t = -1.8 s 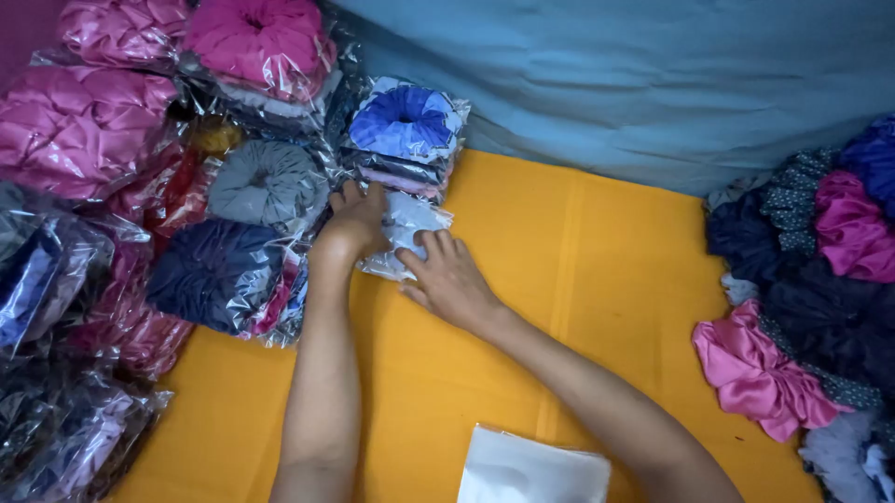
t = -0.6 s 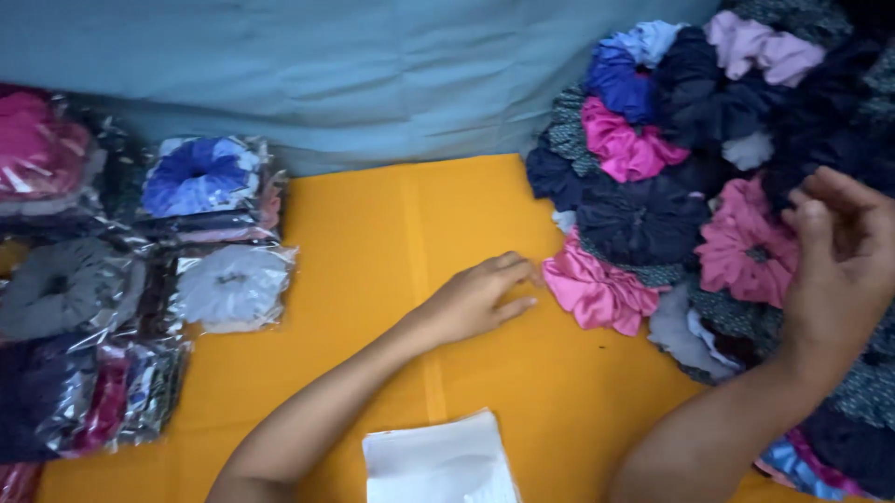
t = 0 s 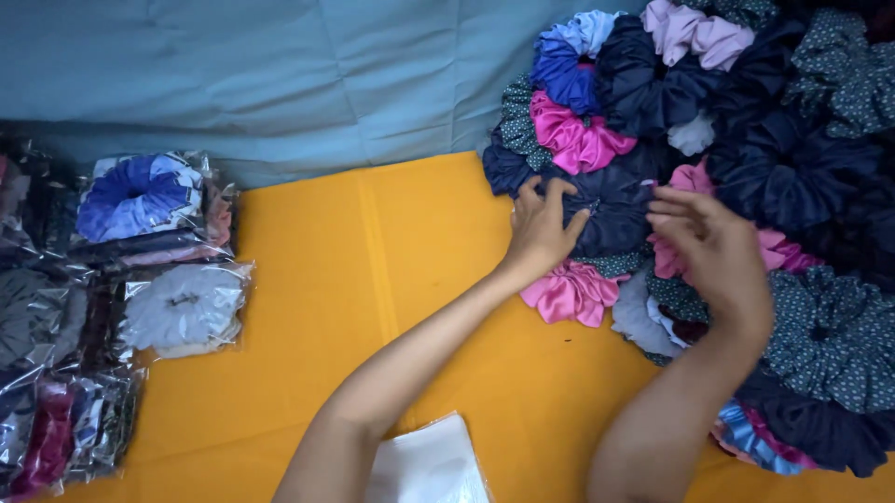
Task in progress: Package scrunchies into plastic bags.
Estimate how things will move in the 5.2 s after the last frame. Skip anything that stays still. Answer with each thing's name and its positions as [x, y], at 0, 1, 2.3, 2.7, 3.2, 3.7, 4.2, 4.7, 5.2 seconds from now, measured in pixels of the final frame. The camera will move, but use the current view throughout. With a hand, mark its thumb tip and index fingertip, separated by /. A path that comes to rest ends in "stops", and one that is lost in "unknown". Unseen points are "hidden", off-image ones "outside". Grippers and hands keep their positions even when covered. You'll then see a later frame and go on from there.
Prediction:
navy blue scrunchie: [608, 210] [595, 223] [393, 256] [398, 254] [401, 262] [400, 272] [408, 257] [414, 253] [415, 252]
left hand: [584, 214]/[569, 190] [571, 209]/[570, 192] [363, 275]/[363, 267] [369, 272]/[373, 265] [364, 265]/[350, 246] [355, 272]/[380, 267] [379, 272]/[375, 264] [375, 280]/[373, 269] [388, 302]/[396, 278]
right hand: [659, 225]/[660, 191] [616, 218]/[627, 199] [416, 287]/[400, 286] [385, 306]/[381, 274] [391, 298]/[387, 265] [374, 312]/[404, 302] [411, 288]/[402, 280] [404, 294]/[403, 291] [415, 307]/[408, 284]

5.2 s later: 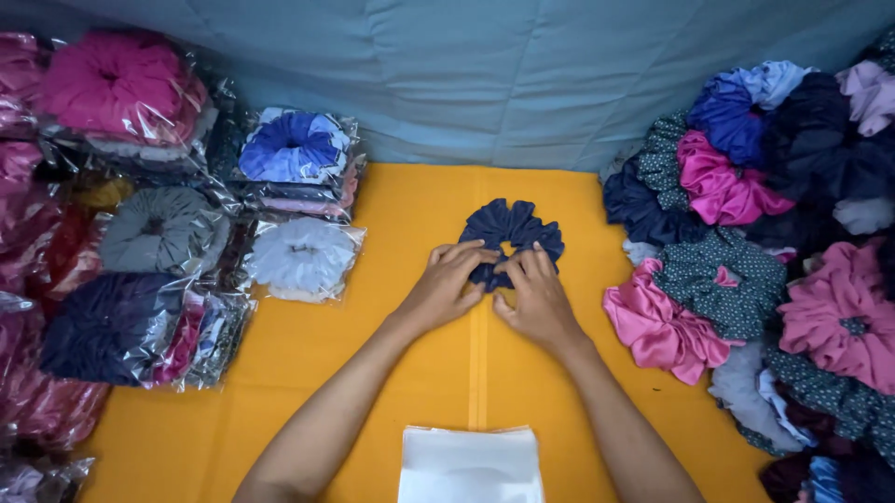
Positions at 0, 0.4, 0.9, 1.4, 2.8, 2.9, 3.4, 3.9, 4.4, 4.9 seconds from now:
navy blue scrunchie: [510, 243] [508, 242] [506, 241] [506, 239] [490, 235] stops
left hand: [479, 288]/[491, 266] [480, 282]/[482, 277] [479, 289]/[482, 267] [469, 278]/[480, 267] [467, 279]/[472, 261] [466, 275]/[470, 266] [478, 277]/[478, 266] [476, 287]/[479, 262] [479, 281]/[477, 274] [482, 274]/[473, 270]
right hand: [501, 298]/[499, 273] [521, 289]/[514, 279] [488, 292]/[491, 278] [488, 296]/[491, 274] [499, 282]/[493, 277] [517, 271]/[512, 275] [510, 279]/[499, 272] [501, 286]/[488, 269] [485, 287]/[486, 264] [497, 289]/[493, 266]

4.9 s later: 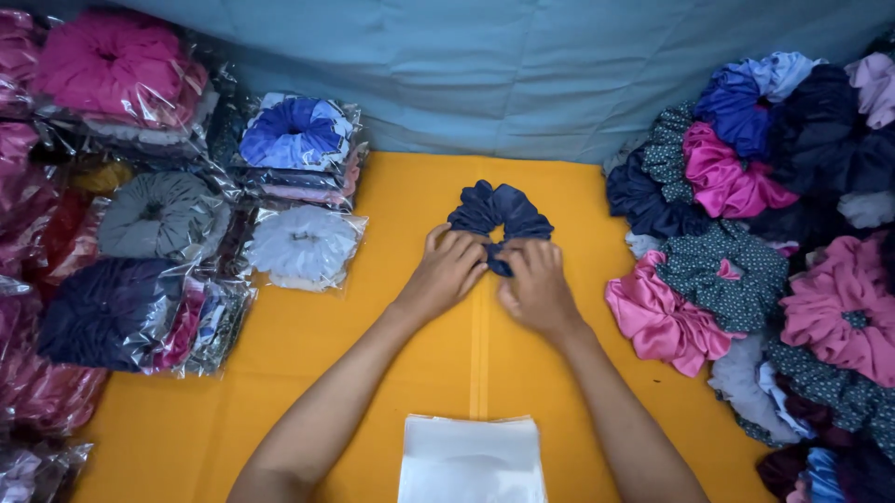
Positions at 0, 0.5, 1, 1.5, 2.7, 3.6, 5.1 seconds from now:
right hand: [504, 282]/[500, 260] [533, 269]/[529, 265] [526, 269]/[518, 268] [519, 270]/[512, 265] [513, 274]/[506, 268] [496, 282]/[494, 262] [529, 263]/[520, 264]

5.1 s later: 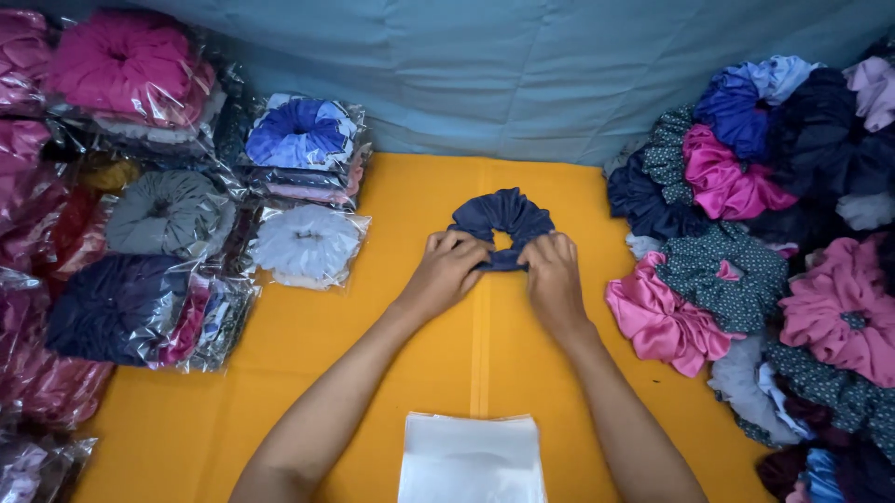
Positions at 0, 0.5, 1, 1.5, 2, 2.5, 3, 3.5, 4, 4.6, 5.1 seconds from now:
navy blue scrunchie: [502, 232] [507, 232] [505, 228] [507, 230] [507, 229] [506, 231] [516, 232] [512, 226] [512, 227] [509, 234] [507, 257]
left hand: [484, 271]/[488, 260] [477, 282]/[480, 256] [484, 267]/[483, 254] [473, 268]/[486, 256] [471, 265]/[478, 251] [462, 262]/[476, 253] [471, 264]/[474, 253] [473, 273]/[487, 253] [477, 266]/[479, 256] [482, 273]/[486, 259] [498, 290]/[500, 245]
right hand: [531, 264]/[522, 265] [510, 276]/[503, 272] [502, 273]/[495, 250] [512, 285]/[508, 270] [533, 269]/[531, 262] [533, 262]/[526, 267] [507, 278]/[507, 271] [501, 280]/[500, 252] [535, 263]/[530, 270] [522, 262]/[519, 270] [513, 265]/[499, 239]

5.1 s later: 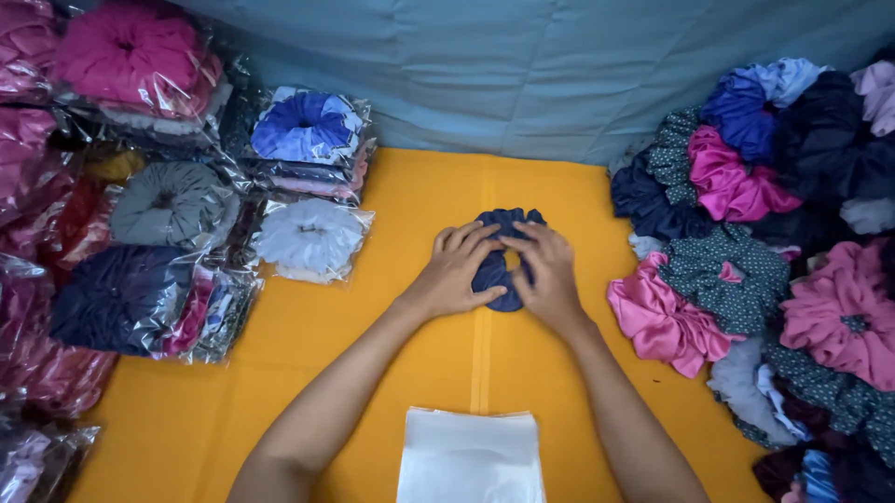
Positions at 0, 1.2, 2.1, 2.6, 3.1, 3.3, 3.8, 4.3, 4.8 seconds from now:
navy blue scrunchie: [509, 258] [509, 256] [507, 255] [506, 256] [514, 260] [521, 263] [571, 260] [588, 278] [575, 296]
clear plastic bag: [472, 461] [472, 461] [474, 458] [481, 452] [483, 427] [477, 397] [482, 335] [505, 278] [493, 276]
left hand: [499, 292]/[502, 247] [511, 342]/[503, 321] [495, 406]/[494, 405] [494, 396]/[497, 394] [496, 374]/[500, 370] [483, 349]/[492, 348] [472, 271]/[478, 274] [499, 244]/[511, 236] [502, 313]/[499, 304]
right hand: [514, 267]/[501, 240] [518, 269]/[515, 252] [519, 263]/[517, 248] [517, 263]/[516, 248] [519, 256]/[483, 241] [521, 267]/[491, 262] [579, 257]/[561, 218] [587, 268]/[586, 226] [578, 285]/[567, 244]

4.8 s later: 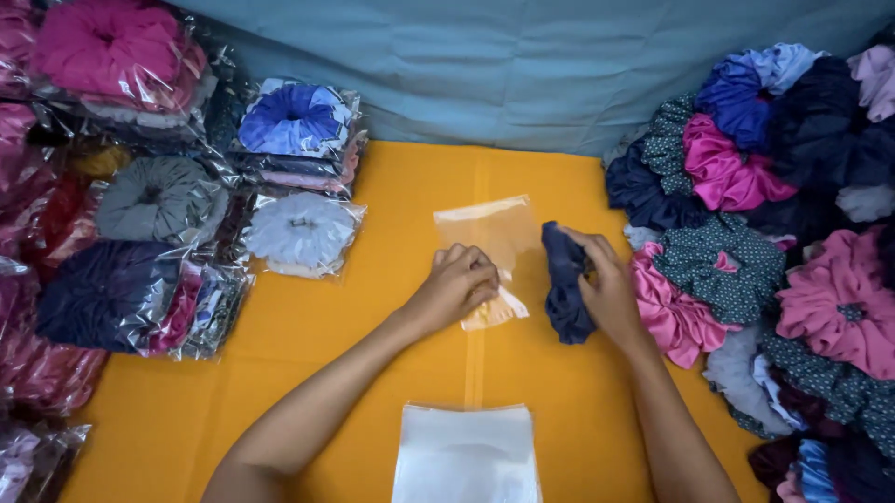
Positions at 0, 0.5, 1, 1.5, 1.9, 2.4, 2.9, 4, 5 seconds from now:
navy blue scrunchie: [568, 282] [510, 343] [511, 319] [502, 307] [508, 287] [506, 271] [509, 267] [499, 253] [495, 230]
clear plastic bag: [485, 263] [485, 247] [484, 234] [492, 226] [484, 219] [498, 224] [495, 226] stops
left hand: [494, 300]/[492, 291] [482, 280]/[483, 279] [475, 281]/[498, 273] [489, 294]/[505, 263] [477, 281]/[507, 258] [468, 272]/[463, 267] [480, 279]/[463, 247] [466, 264]/[471, 233] [487, 299]/[483, 284]
right hand: [571, 271]/[560, 230] [517, 331]/[507, 306] [514, 303]/[506, 287] [510, 284]/[507, 277] [508, 269]/[520, 236] [518, 251]/[534, 234] [539, 269]/[544, 222] [498, 290]/[485, 256] [478, 263]/[471, 225]

